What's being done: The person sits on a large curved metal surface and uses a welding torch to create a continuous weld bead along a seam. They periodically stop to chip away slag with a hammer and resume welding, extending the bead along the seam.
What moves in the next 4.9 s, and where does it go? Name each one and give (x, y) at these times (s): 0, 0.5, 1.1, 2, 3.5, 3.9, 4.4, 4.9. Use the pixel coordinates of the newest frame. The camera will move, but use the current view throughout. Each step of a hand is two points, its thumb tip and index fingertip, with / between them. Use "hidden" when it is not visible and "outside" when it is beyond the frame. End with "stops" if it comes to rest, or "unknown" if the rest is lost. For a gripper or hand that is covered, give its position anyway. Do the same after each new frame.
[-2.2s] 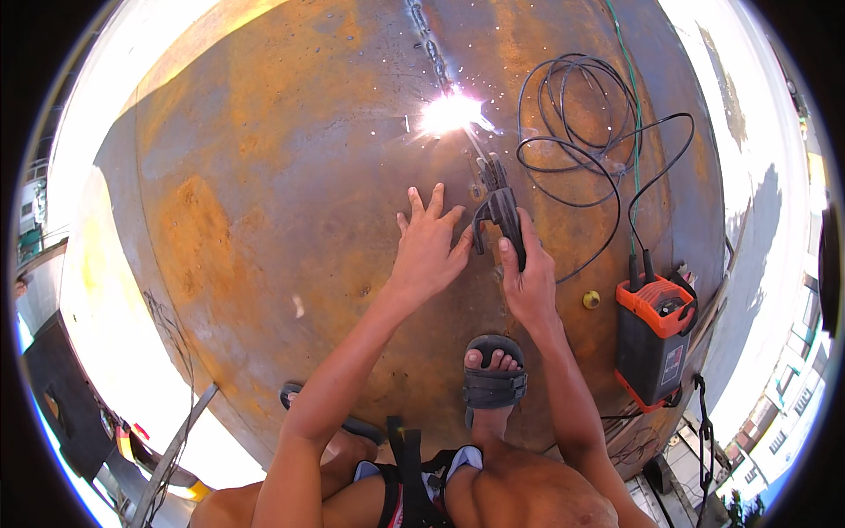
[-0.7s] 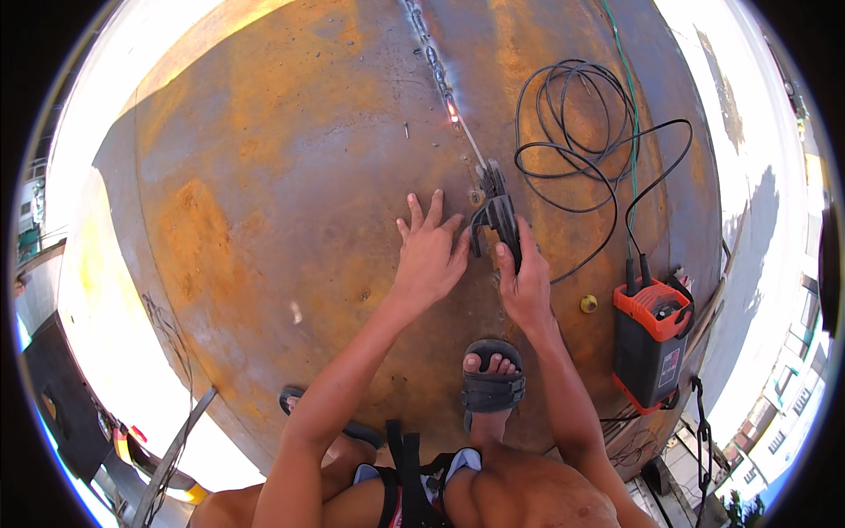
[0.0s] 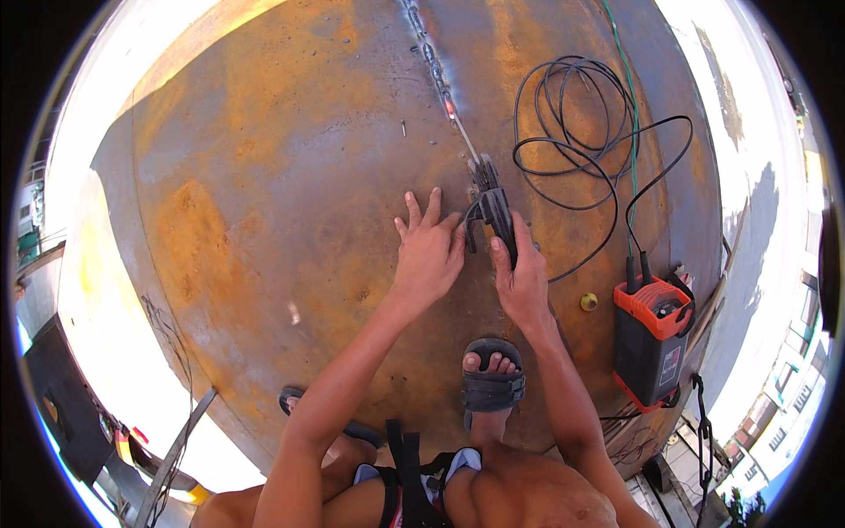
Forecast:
black welding electrode holder with rod: (494, 207) (494, 207) (493, 207) (509, 214) (501, 228) (412, 252) (403, 269) (361, 349)
chipping hammer: hidden hidden hidden hidden (553, 321) (538, 296) (591, 329) (504, 137)
left hand: (458, 232)/(454, 223) (457, 233)/(454, 221) (458, 232)/(454, 222) (471, 233)/(456, 215) (477, 255)/(476, 233) (430, 250)/(404, 242) (421, 276)/(392, 258) (373, 347)/(346, 324)
right hand: (494, 240)/(509, 211) (493, 239)/(509, 209) (493, 238)/(507, 210) (503, 244)/(521, 214) (491, 260)/(515, 223) (535, 327)/(554, 309) (576, 372)/(583, 356) (528, 180)/(541, 191)

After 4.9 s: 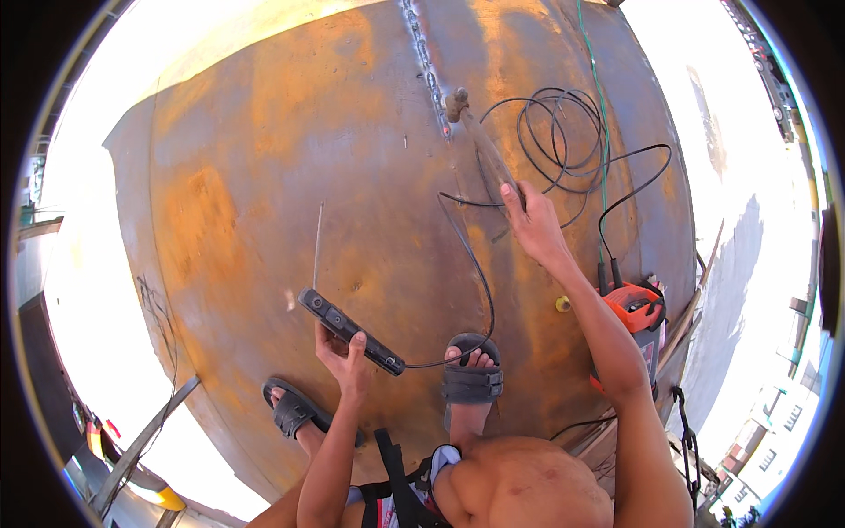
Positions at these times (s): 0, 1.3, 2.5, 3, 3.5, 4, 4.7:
black welding electrode holder with rod: (349, 331) (371, 335) (457, 255) (459, 215) stops
chipping hammer: (487, 150) (572, 100) (540, 234) stops
left hand: (361, 328)/(337, 309) (390, 345)/(362, 310) (473, 264)/(447, 246) (469, 239)/(433, 207) (470, 241)/(441, 205) (469, 243)/(440, 208) (464, 248)/(439, 214)
right hand: (505, 186)/(516, 198) (549, 158)/(539, 176) (597, 248)/(608, 229) (469, 248)/(480, 210) (472, 242)/(479, 202) (471, 241)/(479, 202) (469, 248)/(479, 206)

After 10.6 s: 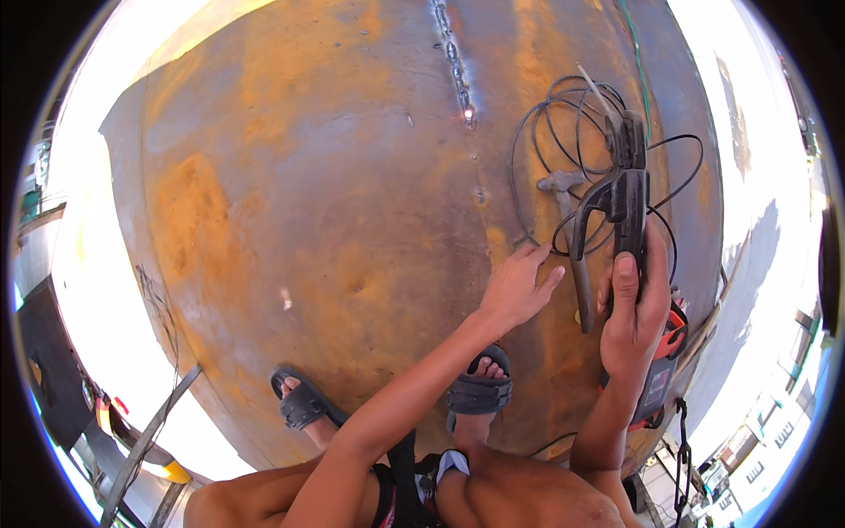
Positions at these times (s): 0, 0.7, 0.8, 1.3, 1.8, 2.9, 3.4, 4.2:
black welding electrode holder with rod: (629, 201) (510, 190) (508, 190) (504, 190) hidden (510, 218) (501, 216) (500, 213)
left hand: (561, 267)/(545, 248) (505, 260)/(482, 215) (504, 260)/(483, 216) (502, 258)/(481, 217) (503, 258)/(482, 219) (510, 277)/(489, 233) (499, 272)/(488, 232) unknown
right hand: (628, 252)/(631, 216) (514, 225)/(527, 189) stops

